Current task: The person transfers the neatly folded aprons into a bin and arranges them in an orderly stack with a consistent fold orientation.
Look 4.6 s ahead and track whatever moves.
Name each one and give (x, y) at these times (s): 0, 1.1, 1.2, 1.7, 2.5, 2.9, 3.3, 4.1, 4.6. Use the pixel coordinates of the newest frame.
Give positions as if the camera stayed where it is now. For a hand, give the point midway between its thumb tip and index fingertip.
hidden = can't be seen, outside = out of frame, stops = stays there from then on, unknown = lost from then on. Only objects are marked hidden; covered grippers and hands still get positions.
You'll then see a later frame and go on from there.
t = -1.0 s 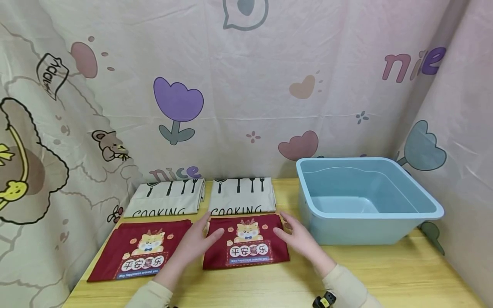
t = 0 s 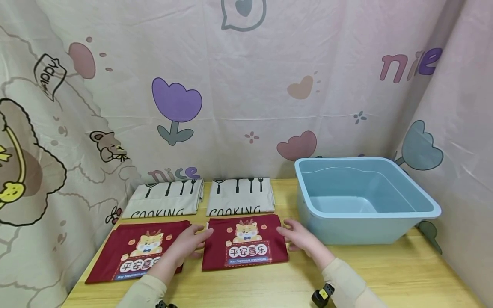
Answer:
folded red apron with cartoon print: (245, 242) (245, 241) (245, 241) (245, 238) (237, 224) (234, 216) (240, 206) (278, 190) (311, 185)
left hand: (201, 230) (202, 235) (202, 235) (200, 233) (188, 218) (183, 209) (186, 199) (220, 181) (252, 176)
right hand: (277, 227) (274, 231) (274, 232) (272, 230) (269, 213) (268, 203) (275, 192) (317, 174) (351, 170)

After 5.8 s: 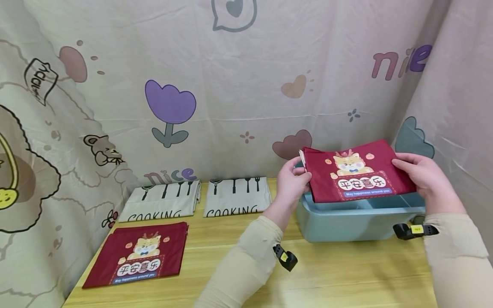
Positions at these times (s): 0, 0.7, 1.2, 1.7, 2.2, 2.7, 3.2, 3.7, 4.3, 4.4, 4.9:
folded red apron with cartoon print: (355, 173) (357, 173) (341, 208) stops
left hand: (304, 165) (308, 167) (305, 169) (308, 171) (307, 175) (297, 181) (282, 191) (266, 198) (242, 200) (237, 200) (206, 200)

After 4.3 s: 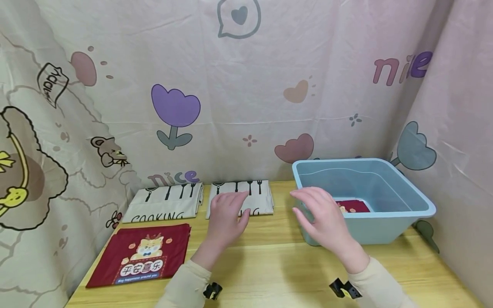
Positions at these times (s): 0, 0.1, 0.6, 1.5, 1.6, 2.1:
left hand: (243, 202) (239, 202) (208, 201) (167, 212) (164, 213) (147, 221)
right hand: (287, 203) (284, 205) (263, 217) (236, 234) (233, 236) (223, 244)

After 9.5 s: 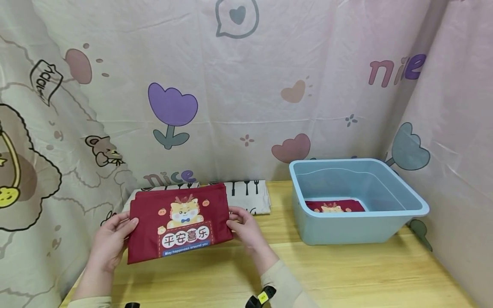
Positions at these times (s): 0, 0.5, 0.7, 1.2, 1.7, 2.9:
folded red apron with cartoon print: (180, 222) (192, 215) (197, 212) (210, 206) (228, 197) (278, 180)
left hand: (128, 219) (139, 210) (143, 207) (157, 201) (173, 191) (224, 171)
right hand: (221, 217) (234, 210) (239, 207) (254, 202) (273, 195) (325, 179)

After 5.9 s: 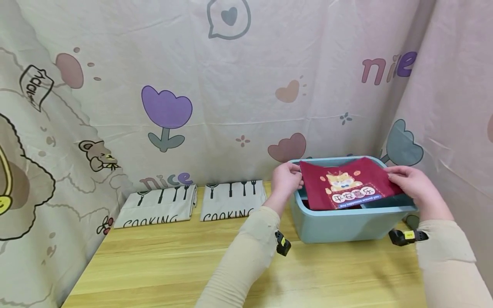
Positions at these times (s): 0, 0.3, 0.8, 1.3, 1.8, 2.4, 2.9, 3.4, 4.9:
folded red apron with cartoon print: (347, 184) (331, 204) stops
left hand: (298, 171) (294, 169) (295, 172) (295, 178) (297, 187) (288, 193) (268, 196) (247, 188) (216, 196)
right hand: (384, 174) (383, 175) (367, 175) (355, 177) (340, 181) (320, 184) (300, 192) (278, 194) (257, 206)

